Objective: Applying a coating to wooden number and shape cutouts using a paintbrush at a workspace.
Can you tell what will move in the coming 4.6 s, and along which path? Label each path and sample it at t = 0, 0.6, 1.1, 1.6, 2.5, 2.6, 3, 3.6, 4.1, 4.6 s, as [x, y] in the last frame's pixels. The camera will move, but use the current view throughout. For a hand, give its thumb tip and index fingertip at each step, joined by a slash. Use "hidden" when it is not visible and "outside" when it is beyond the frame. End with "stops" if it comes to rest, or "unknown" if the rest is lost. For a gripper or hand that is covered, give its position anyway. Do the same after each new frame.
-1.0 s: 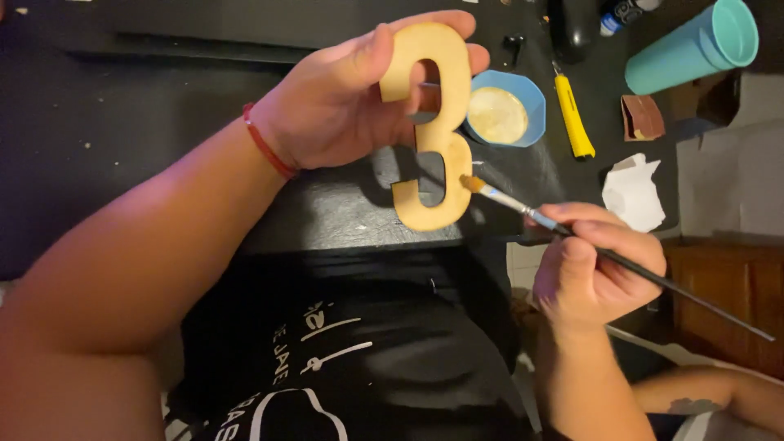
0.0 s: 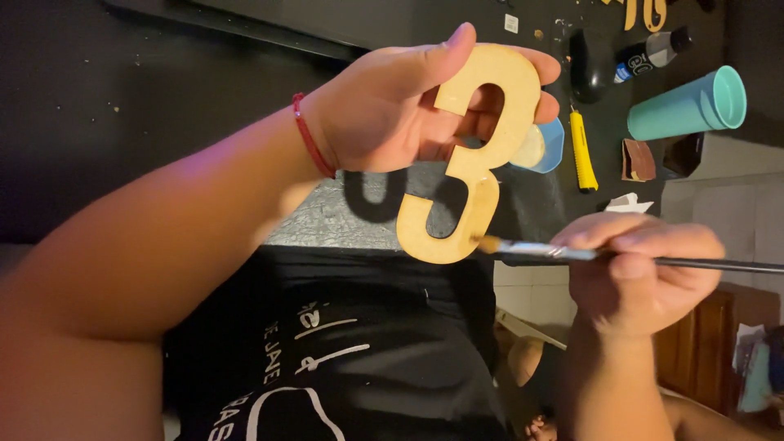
wooden number 3 cutout: [478, 160] [478, 165] [472, 152] [473, 147] [489, 134] [489, 133] [487, 131] [482, 144] [478, 160] [475, 178]
black-handled paintbrush: [637, 258] [605, 232] [551, 263] [607, 291] [604, 303] [586, 311] [572, 329] [566, 319] [576, 323] [580, 296]
left hand: [473, 30]/[547, 75] [476, 45]/[548, 89] [466, 32]/[538, 70] [462, 24]/[533, 55] [466, 10]/[534, 31] [465, 8]/[533, 30] [460, 8]/[530, 27] [460, 13]/[532, 41] [470, 37]/[540, 75] [478, 54]/[547, 103]
right hand: [619, 255]/[624, 241] [585, 235]/[589, 219] [562, 267]/[567, 255] [593, 289]/[595, 272] [580, 292]/[588, 282] [560, 292]/[567, 280] [551, 307]/[559, 300] [536, 305]/[544, 296] [537, 317]/[538, 298] [567, 294]/[571, 278]

